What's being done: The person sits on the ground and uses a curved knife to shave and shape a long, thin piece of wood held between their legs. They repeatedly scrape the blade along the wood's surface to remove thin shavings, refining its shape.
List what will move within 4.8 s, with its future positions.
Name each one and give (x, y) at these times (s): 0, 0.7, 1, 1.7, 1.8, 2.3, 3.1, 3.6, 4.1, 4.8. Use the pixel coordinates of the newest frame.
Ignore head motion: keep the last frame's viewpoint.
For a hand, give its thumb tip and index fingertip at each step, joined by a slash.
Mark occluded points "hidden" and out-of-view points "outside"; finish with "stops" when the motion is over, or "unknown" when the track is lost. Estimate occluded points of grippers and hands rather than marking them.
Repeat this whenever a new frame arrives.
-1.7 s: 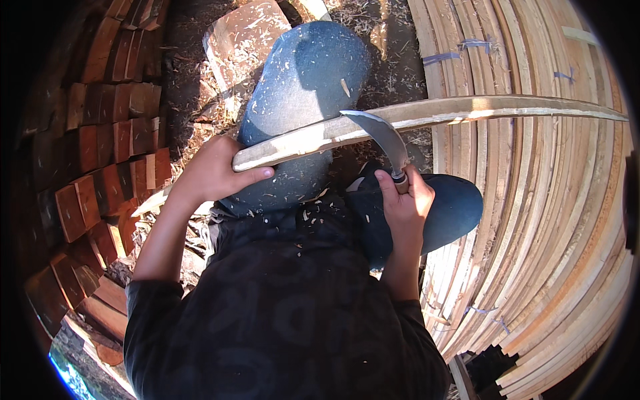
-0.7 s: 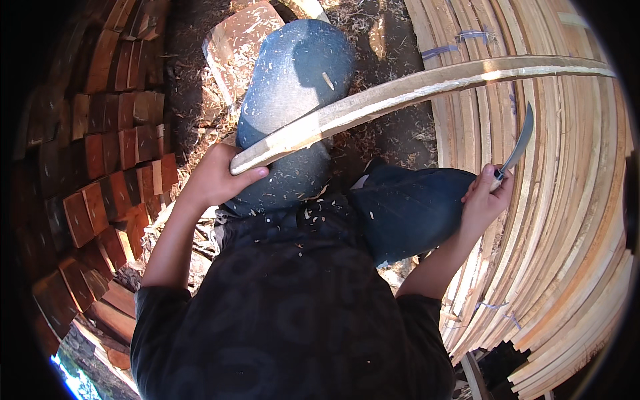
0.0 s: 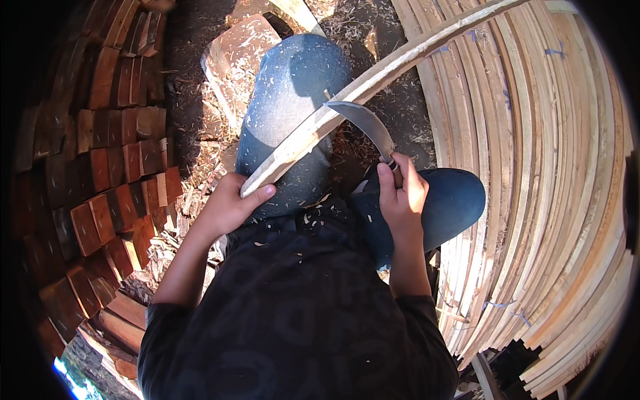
long tapered wooden stave: (335, 110) (336, 112) (341, 109) (332, 113) (335, 111) (351, 95) (338, 82) (345, 75) (349, 79) (350, 109)
curved knife with wooden handle: (375, 131) (401, 94) (518, 106) (380, 97) (389, 94) (430, 73) (457, 80) (366, 93) (468, 77) (424, 113)
left hand: (272, 189)/(256, 197) (281, 190)/(260, 199) (280, 188)/(258, 198) (279, 187)/(262, 194) (280, 187)/(261, 194) (279, 185)/(261, 192) (272, 183)/(251, 190) (273, 182)/(252, 190) (281, 179)/(257, 180) (271, 173)/(251, 166)
right hand: (379, 164)/(388, 157) (405, 120)/(422, 133) (500, 120)/(489, 144) (388, 116)/(412, 133) (406, 104)/(425, 127) (428, 99)/(431, 124) (461, 97)/(453, 121) (381, 104)/(405, 121) (449, 98)/(456, 104) (430, 151)/(422, 130)

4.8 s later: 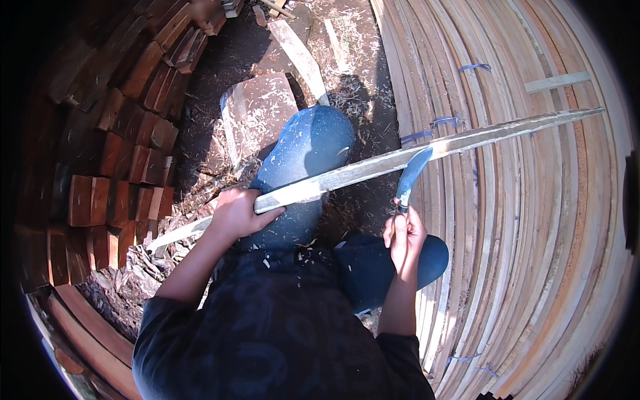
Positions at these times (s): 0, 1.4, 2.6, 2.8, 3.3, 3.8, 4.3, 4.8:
long tapered wooden stave: (350, 174) (348, 185) (346, 185) stops
curved knife with wooden handle: (406, 183) (402, 192) (416, 185) (411, 185) (430, 184) (365, 205) (409, 195) (409, 192)
right hand: (407, 211)/(402, 197) (411, 225)/(409, 211) (427, 216)/(420, 195) (420, 218)/(414, 197) (432, 217)/(425, 197) (394, 229)/(395, 209) (420, 222)/(419, 200) (423, 222)/(416, 199)

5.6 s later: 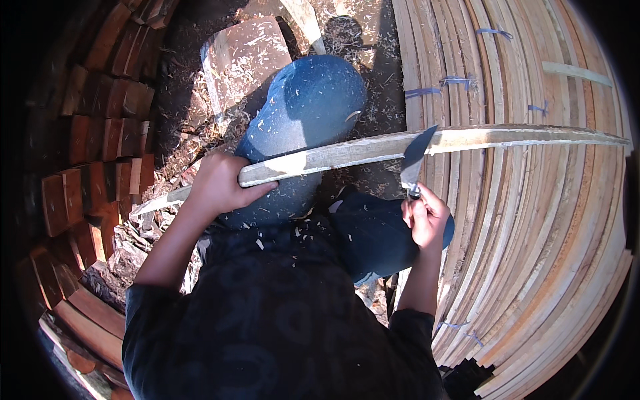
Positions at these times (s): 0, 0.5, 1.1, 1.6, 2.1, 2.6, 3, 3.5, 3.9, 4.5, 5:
long tapered wooden stave: (345, 154) (346, 153) (340, 157) (344, 159) (342, 156) (357, 154) (366, 141) (364, 136) (356, 145) (345, 151) (345, 155)
curved knife with wooden handle: (411, 167) (438, 163) (370, 177) (412, 179) (410, 174) (394, 168) (436, 159) (374, 161) (399, 159) (401, 162) (401, 172)
left hand: (270, 186)/(245, 178) (268, 186)/(250, 175) (268, 190)/(244, 181) (269, 192)/(244, 181) (269, 191)/(242, 182) (266, 191)/(242, 181) (271, 181)/(245, 169) (277, 179)/(256, 165) (273, 179)/(251, 170) (264, 187)/(242, 176) (268, 188)/(239, 181)
right hand: (418, 202)/(416, 180) (424, 198)/(425, 174) (397, 208)/(401, 188) (413, 213)/(417, 191) (416, 208)/(418, 185) (400, 205)/(399, 186) (422, 192)/(420, 174) (386, 194)/(387, 180) (405, 197)/(404, 178) (407, 196)/(408, 173) (403, 212)/(409, 190)

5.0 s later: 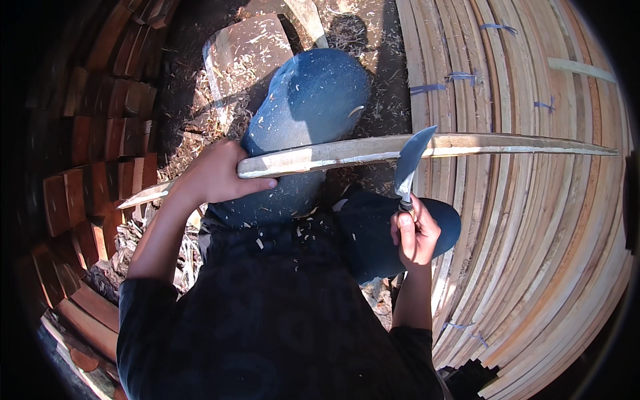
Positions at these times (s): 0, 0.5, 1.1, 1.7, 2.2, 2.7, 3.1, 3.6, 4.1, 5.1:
curved knife with wooden handle: (406, 170) (404, 170) (450, 162) (457, 164) (371, 170) (382, 166) (476, 181) (422, 170) (399, 165) (376, 165)
right hand: (408, 212)/(415, 188) (418, 204)/(397, 194) (448, 198)/(430, 183) (424, 198)/(411, 182) (401, 212)/(380, 198) (395, 207)/(396, 182) (445, 208)/(439, 185) (413, 212)/(400, 188) (401, 207)/(397, 183) (387, 207)/(384, 184)

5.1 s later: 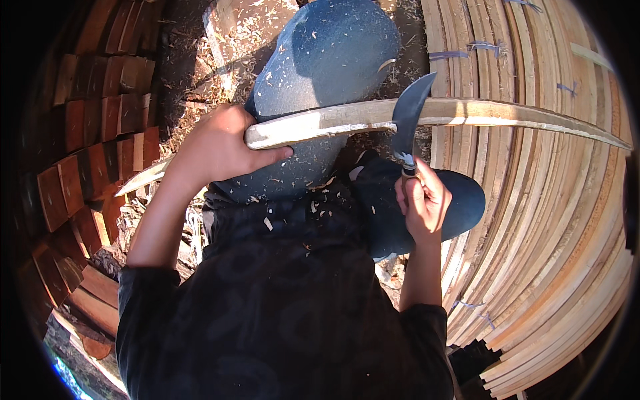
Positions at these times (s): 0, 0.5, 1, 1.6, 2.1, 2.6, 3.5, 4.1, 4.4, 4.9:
long tapered wooden stave: (360, 116) (352, 114) (357, 114) (363, 119) (364, 120) (364, 120) (376, 116) (365, 122) stops
curved knife with wooden handle: (404, 130) (372, 141) (386, 133) (430, 138) (475, 145) (484, 141) (467, 134) (414, 139) (444, 135) (463, 151)
left hand: (284, 154)/(259, 136) (284, 153)/(257, 135) (280, 151)/(251, 136) stops
right hand: (415, 179)/(412, 152) (404, 184)/(403, 160) (413, 182)/(413, 158) (438, 187)/(434, 162) (464, 183)/(460, 158) (488, 179)/(474, 155) (467, 176)/(463, 152) (436, 183)/(433, 162) (448, 181)/(449, 158) (462, 195)/(457, 171)

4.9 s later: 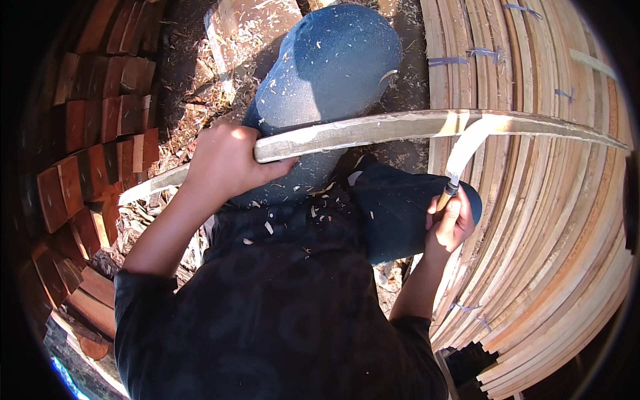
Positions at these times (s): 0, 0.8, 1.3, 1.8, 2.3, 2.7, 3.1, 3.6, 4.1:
long tapered wooden stave: (362, 131) (363, 127) (362, 126) (367, 125) (349, 128) (361, 120) (363, 119) (358, 119) (353, 120)
curved knife with wooden handle: (460, 157) (500, 160) (465, 143) (409, 140) (364, 146) (396, 143) (489, 164) (396, 138) (385, 138)
right hand: (459, 200)/(454, 176) (477, 190)/(469, 164) (451, 187)/(445, 164) (431, 187)/(437, 163) (395, 188)/(399, 168) (400, 190)/(399, 170) (455, 195)/(445, 169) (398, 188)/(398, 168) (392, 190)/(397, 167)

